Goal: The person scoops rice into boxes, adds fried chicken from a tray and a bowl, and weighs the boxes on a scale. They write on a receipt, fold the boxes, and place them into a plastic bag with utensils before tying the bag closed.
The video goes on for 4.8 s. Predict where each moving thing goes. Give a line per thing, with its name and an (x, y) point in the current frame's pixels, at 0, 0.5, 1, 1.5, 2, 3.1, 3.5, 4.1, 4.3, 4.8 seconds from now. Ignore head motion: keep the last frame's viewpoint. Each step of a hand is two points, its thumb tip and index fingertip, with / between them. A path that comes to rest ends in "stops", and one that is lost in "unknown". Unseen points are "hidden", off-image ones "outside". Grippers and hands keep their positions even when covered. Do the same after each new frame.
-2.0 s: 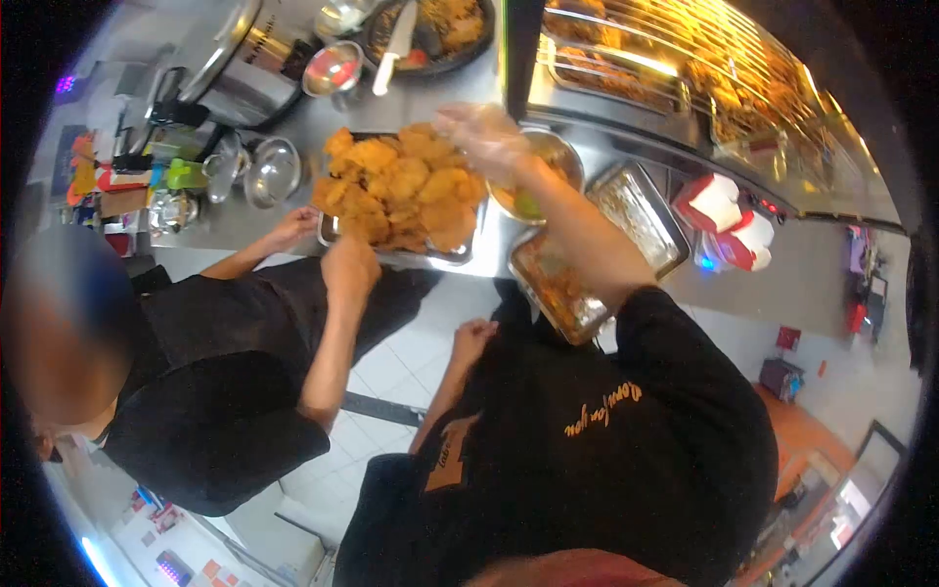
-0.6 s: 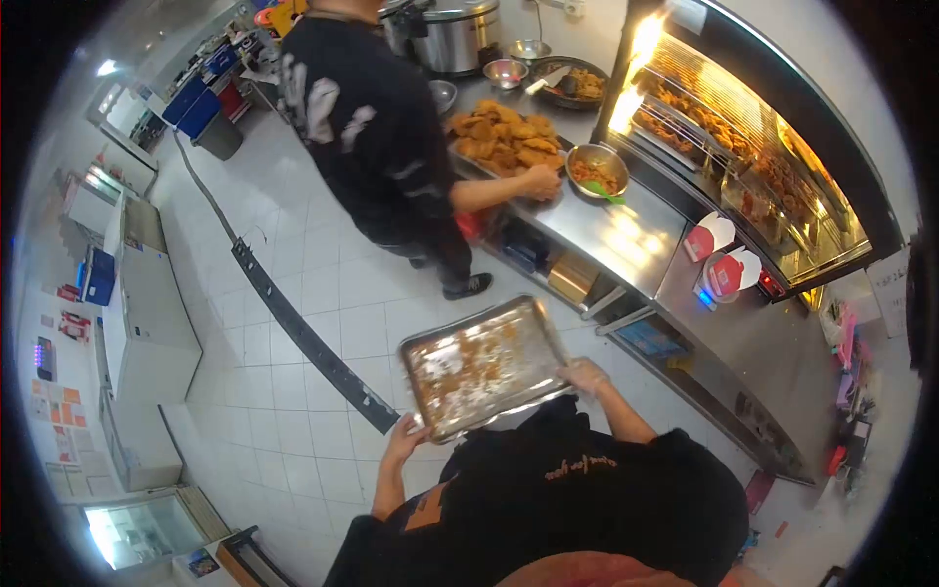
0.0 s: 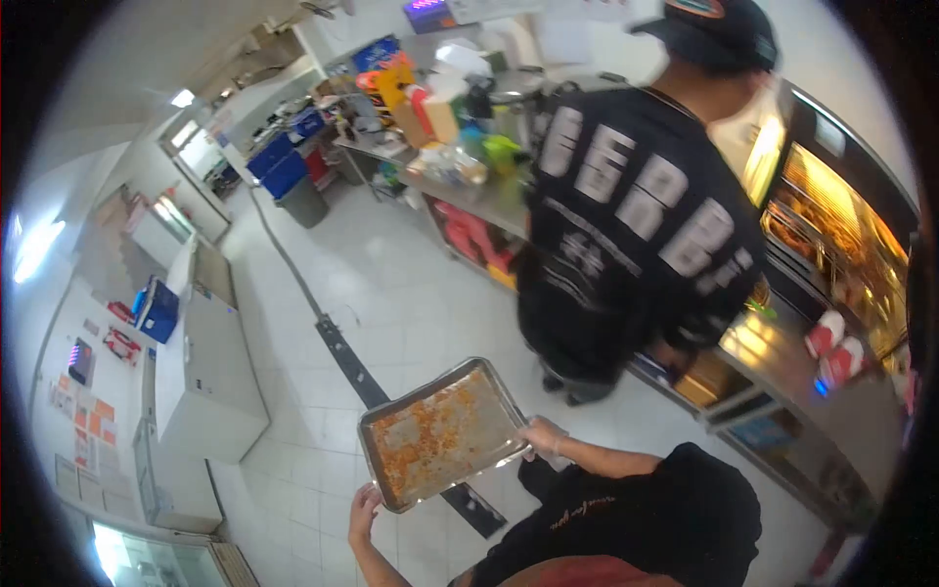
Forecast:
metal tray with crumbs: (445, 434) (357, 258) (350, 185) (306, 145) (282, 112) (274, 134) hidden hidden hidden hidden
left hand: (370, 489)/(371, 490) (412, 426)/(409, 431) (325, 262)/(315, 264) (326, 252)/(325, 259) (303, 194)/(302, 199) (304, 185)/(308, 188) (316, 187)/(321, 194) (322, 223)/(333, 228) (368, 206)/(376, 207) (380, 297)/(391, 302)
right hand: (516, 433)/(520, 442) (406, 288)/(407, 286) (381, 197)/(385, 202) (330, 149)/(332, 153) (298, 115)/(298, 116) (281, 137)/(280, 134) (240, 141)/(238, 139) (234, 242)/(228, 252) (269, 217)/(272, 227) (276, 309)/(281, 328)

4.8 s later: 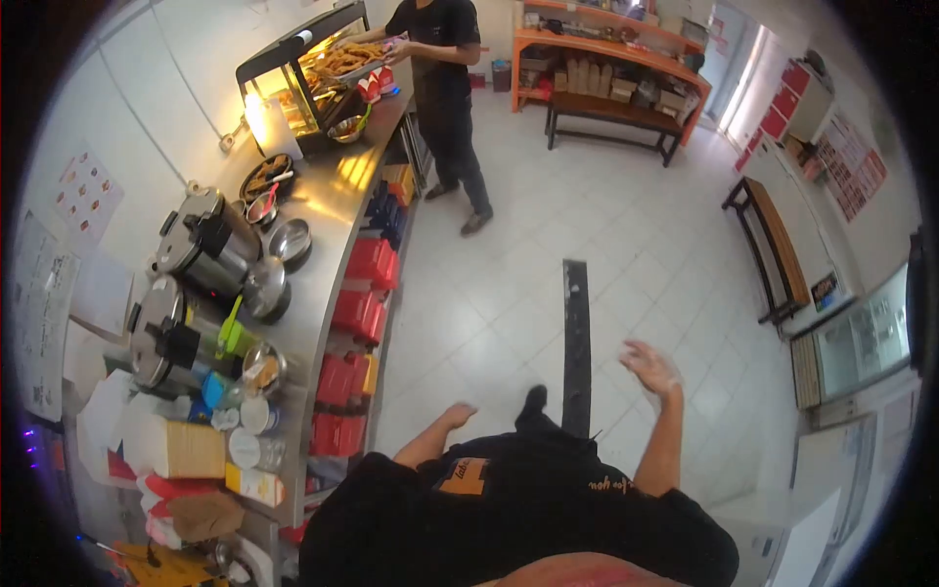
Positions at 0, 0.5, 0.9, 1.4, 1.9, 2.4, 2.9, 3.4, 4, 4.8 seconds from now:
sliding glass door of food warmer: hidden hidden hidden hidden hidden hidden hidden hidden (331, 69) (322, 87)
left hand: (479, 415)/(474, 409) (478, 285)/(480, 283) (471, 245)/(464, 259) (484, 192)/(480, 207) (469, 238)/(469, 246) (396, 202)/(401, 218) (324, 182)/(326, 188) (325, 156)/(323, 163) (353, 138)/(355, 146) (317, 85)/(299, 81)
right hand: (622, 361)/(628, 343) (564, 140)/(565, 135) (530, 99)/(529, 100) (508, 99)/(502, 104) (384, 97)/(378, 104) (364, 110)/(368, 115) (360, 135)/(359, 137) (363, 132)/(364, 138) (360, 103)/(359, 105) (362, 105)/(364, 108)

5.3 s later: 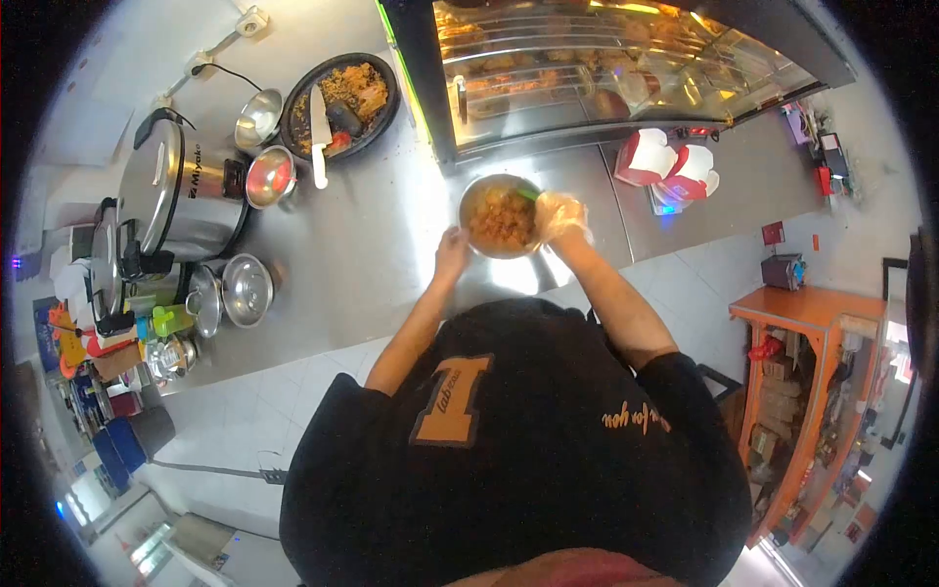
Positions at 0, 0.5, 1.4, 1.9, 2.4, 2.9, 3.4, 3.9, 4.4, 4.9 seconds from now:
steel bowl of sauced chicken: (502, 216) (522, 211) (638, 201) (638, 194) (645, 191) (604, 194) (622, 194) (642, 190) (651, 200) (654, 191)
green plastic spoon: (528, 194) (529, 226) (695, 192) (727, 171) (700, 199) (679, 199) (679, 199) (705, 194) (651, 197) (704, 196)
left hand: (466, 228)/(450, 218) (500, 226)/(486, 198) (617, 238)/(585, 216) (617, 228)/(588, 207) (624, 223)/(597, 204) (581, 236)/(549, 215) (600, 235)/(571, 209) (620, 231)/(593, 201) (632, 231)/(611, 197) (632, 219)/(602, 190)
right hand: (543, 214)/(549, 209) (533, 228)/(531, 228) (693, 207)/(685, 207) (723, 184)/(721, 184) (713, 204)/(702, 198) (686, 226)/(683, 225) (689, 207)/(685, 205) (704, 202)/(701, 201) (653, 207)/(649, 208) (705, 203)/(696, 200)

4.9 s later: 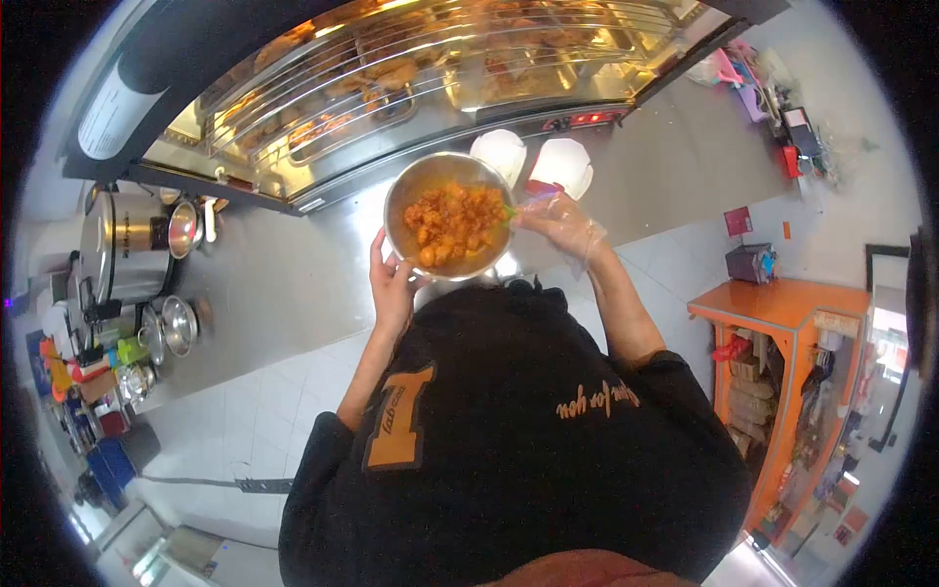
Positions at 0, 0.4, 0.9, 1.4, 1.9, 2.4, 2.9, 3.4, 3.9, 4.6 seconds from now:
steel bowl of sauced chicken: (449, 216) (448, 209) (435, 216) (451, 203) (443, 196) (466, 178) (427, 204) (448, 194) (389, 241) (388, 244)
green plastic spoon: (502, 213) (591, 164) (585, 165) (501, 183) (498, 194) (572, 141) (597, 158) (475, 172) (399, 243) (399, 243)
left hand: (415, 256)/(387, 227) (417, 250)/(390, 226) (406, 258)/(377, 233) (417, 246)/(388, 216) (416, 243)/(382, 215) (437, 223)/(407, 197) (404, 248)/(374, 228) (414, 242)/(384, 217) (372, 276)/(350, 271) (556, 176)/(565, 190)
right hand: (517, 219)/(517, 215) (611, 179)/(613, 178) (609, 185)/(613, 179) (528, 206)/(537, 205) (537, 216)/(538, 217) (608, 170)/(608, 175) (618, 182)/(622, 184) (515, 192)/(517, 185) (488, 260)/(479, 240) (713, 192)/(704, 186)

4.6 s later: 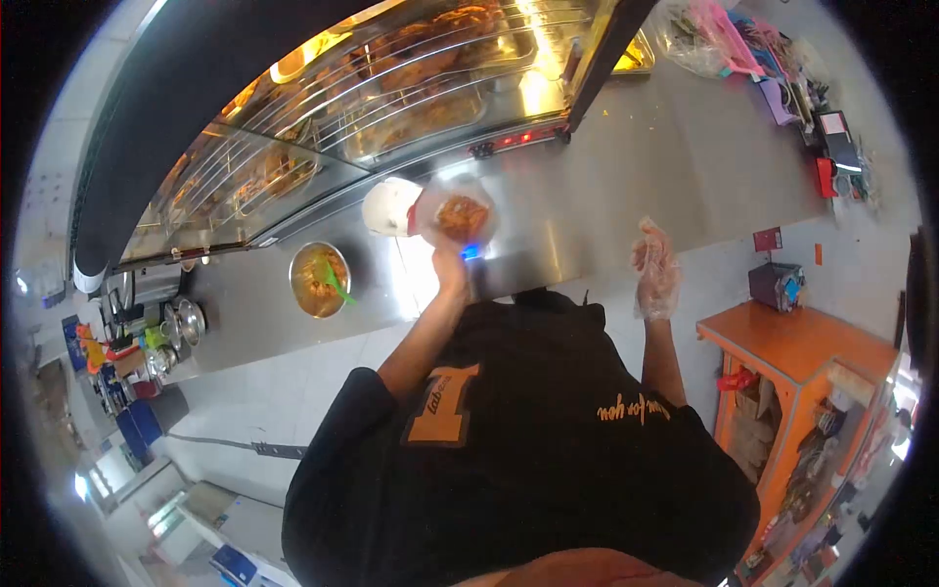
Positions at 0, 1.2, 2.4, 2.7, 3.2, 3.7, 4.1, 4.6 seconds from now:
red and white takeout box: (456, 216) hidden (691, 155) stops
red and white takeout box: (393, 207) (393, 207) (462, 220) (452, 227) (452, 227) hidden hidden hidden
left hand: (440, 226)/(463, 235) (420, 234)/(396, 223) (423, 225)/(441, 219) (424, 232)/(403, 229) (743, 327)/(738, 304) (796, 380)/(790, 365) (826, 374)/(832, 360) (857, 490)/(859, 493)
right hand: (649, 241)/(643, 230) (624, 268)/(623, 260) (588, 394)/(592, 389) (633, 429)/(632, 425) (736, 417)/(736, 408) (755, 492)/(755, 487) (719, 498)/(714, 498) (725, 494)/(721, 494)

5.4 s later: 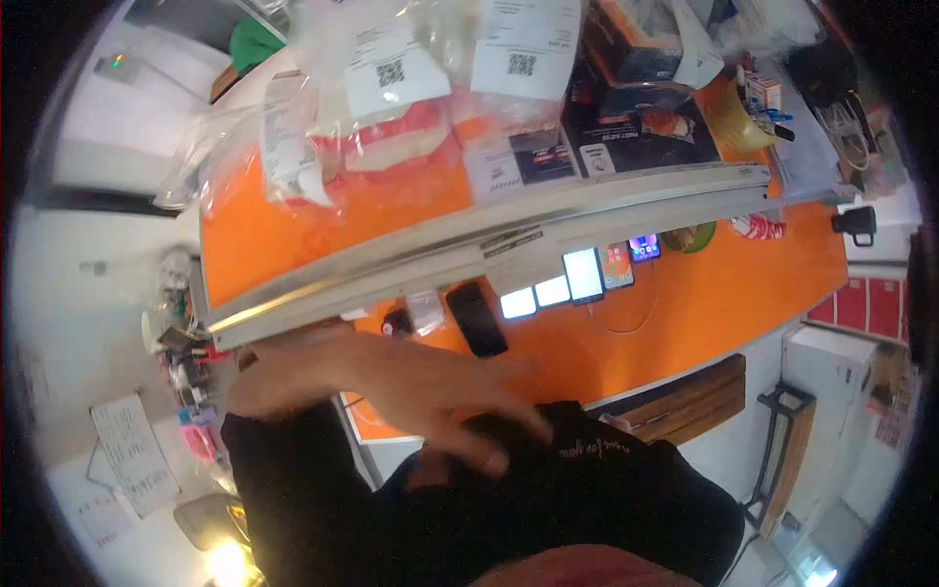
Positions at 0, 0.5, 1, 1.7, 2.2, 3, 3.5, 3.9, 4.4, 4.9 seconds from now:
white paper receipt: (519, 258) (526, 264) (195, 362) (248, 138) (254, 106) (230, 114) hidden hidden hidden hidden
left hand: (493, 470)/(535, 432) (538, 343)/(541, 305) (210, 457)/(125, 451) (226, 171)/(213, 143) (240, 136)/(237, 128) (248, 159)/(230, 132) (278, 152)/(305, 150) (273, 538)/(247, 479) (363, 583)/(366, 571) outside
right hand: (598, 418)/(603, 418) (619, 347)/(624, 339) (464, 345)/(479, 330) (421, 332)/(440, 329) (425, 331)/(444, 331) (496, 396)/(507, 398) (554, 444)/(558, 452) (481, 335)/(495, 334) (361, 471)/(371, 468) outside

